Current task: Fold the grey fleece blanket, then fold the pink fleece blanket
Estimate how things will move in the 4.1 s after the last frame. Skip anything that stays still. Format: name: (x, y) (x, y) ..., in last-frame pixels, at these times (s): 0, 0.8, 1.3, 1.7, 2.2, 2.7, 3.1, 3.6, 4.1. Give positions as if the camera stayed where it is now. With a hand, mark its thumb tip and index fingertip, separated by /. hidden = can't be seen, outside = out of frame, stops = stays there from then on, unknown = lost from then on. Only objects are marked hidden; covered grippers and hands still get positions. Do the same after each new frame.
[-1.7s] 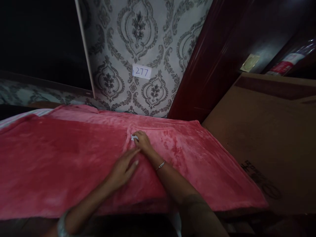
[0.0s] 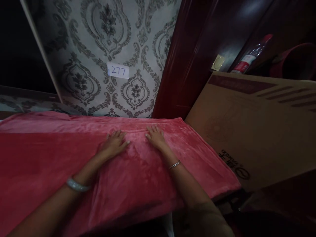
pink fleece blanket: (94, 172) (93, 173) (92, 172) (96, 171) (99, 170) (103, 172) (105, 169) stops
left hand: (126, 143)/(125, 133) (113, 137)/(106, 134) (113, 135)/(111, 125) (116, 133)/(108, 127) (111, 174)/(108, 154) (118, 166)/(109, 144) (146, 163)/(144, 149) (144, 165)/(144, 152) (133, 171)/(131, 156)
right hand: (145, 136)/(146, 128) (152, 139)/(154, 133) (151, 139)/(153, 133) (152, 139)/(154, 132) (170, 156)/(172, 146) (170, 157)/(171, 145) (151, 137)/(153, 131) (151, 140)/(154, 133) (151, 141)/(154, 134)

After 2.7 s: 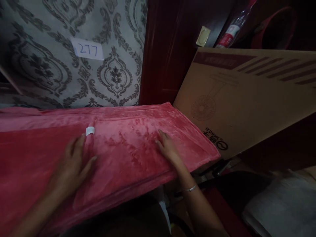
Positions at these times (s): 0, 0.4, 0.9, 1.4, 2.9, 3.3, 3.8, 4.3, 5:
left hand: (99, 156)/(87, 136) (133, 150)/(130, 137) (131, 152)/(130, 140) (120, 159)/(116, 146) (135, 144)/(132, 134) (134, 163)/(134, 149) (128, 168)/(127, 151) (139, 183)/(140, 162) (138, 135)/(139, 129)
right hand: (156, 141)/(157, 130) (136, 125)/(139, 118) (137, 127)/(140, 121) (138, 128)/(140, 122) (147, 123)/(143, 120) (145, 124)/(141, 121) (147, 122)/(143, 120) (147, 122)/(142, 121) (151, 137)/(152, 130)

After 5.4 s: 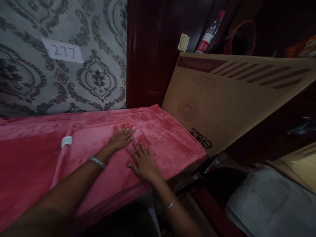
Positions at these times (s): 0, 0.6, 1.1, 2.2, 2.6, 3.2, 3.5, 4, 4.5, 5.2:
left hand: (133, 137)/(135, 131) (133, 137)/(135, 130) (132, 137)/(130, 128) (95, 151)/(95, 140) (94, 152)/(93, 141) (93, 150)/(95, 141) (101, 138)/(97, 129) (94, 137)/(89, 129) (110, 147)/(109, 138) (97, 164)/(93, 150)
right hand: (127, 165)/(128, 149) (138, 175)/(135, 163) (122, 164)/(131, 145) (128, 145)/(132, 132) (122, 131)/(126, 124) (123, 133)/(127, 126) stops

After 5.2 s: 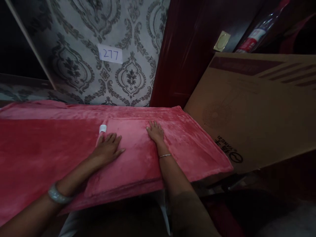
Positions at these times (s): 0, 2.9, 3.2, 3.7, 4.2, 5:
pink fleece blanket: (90, 155) hidden (100, 155) (104, 151) (114, 152) (118, 152)
right hand: (148, 127)/(150, 122) (146, 133)/(146, 129) (138, 131)/(128, 133) (128, 128)/(127, 124) (159, 138)/(157, 135) (156, 117)/(155, 115)

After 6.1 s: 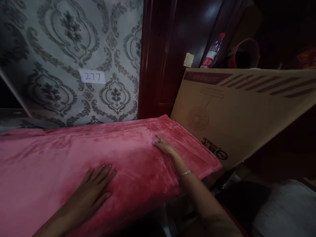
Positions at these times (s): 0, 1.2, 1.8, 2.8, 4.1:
pink fleece blanket: (115, 170) (113, 168) (121, 166) stops
left hand: (108, 193)/(114, 172) (131, 153)/(132, 143) (131, 152)/(131, 143) (128, 142)/(126, 135) (110, 138)/(107, 131)

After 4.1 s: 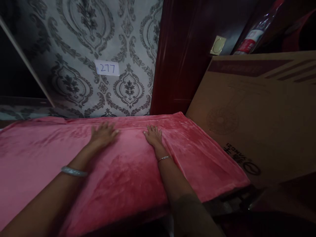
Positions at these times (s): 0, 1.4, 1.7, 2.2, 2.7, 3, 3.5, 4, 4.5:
left hand: (121, 132)/(119, 125) (128, 140)/(126, 131) (133, 138)/(132, 130) (157, 136)/(160, 129) (156, 130)/(158, 125) (154, 130)/(156, 125) (135, 143)/(139, 135) (133, 141)/(137, 133) (130, 137)/(131, 130)
right hand: (144, 132)/(147, 126) (149, 147)/(154, 135) (149, 149)/(154, 139) (152, 167)/(157, 151) (153, 168)/(158, 152) (154, 167)/(158, 152) (144, 170)/(146, 153) (133, 188)/(133, 166) (137, 183)/(134, 168)

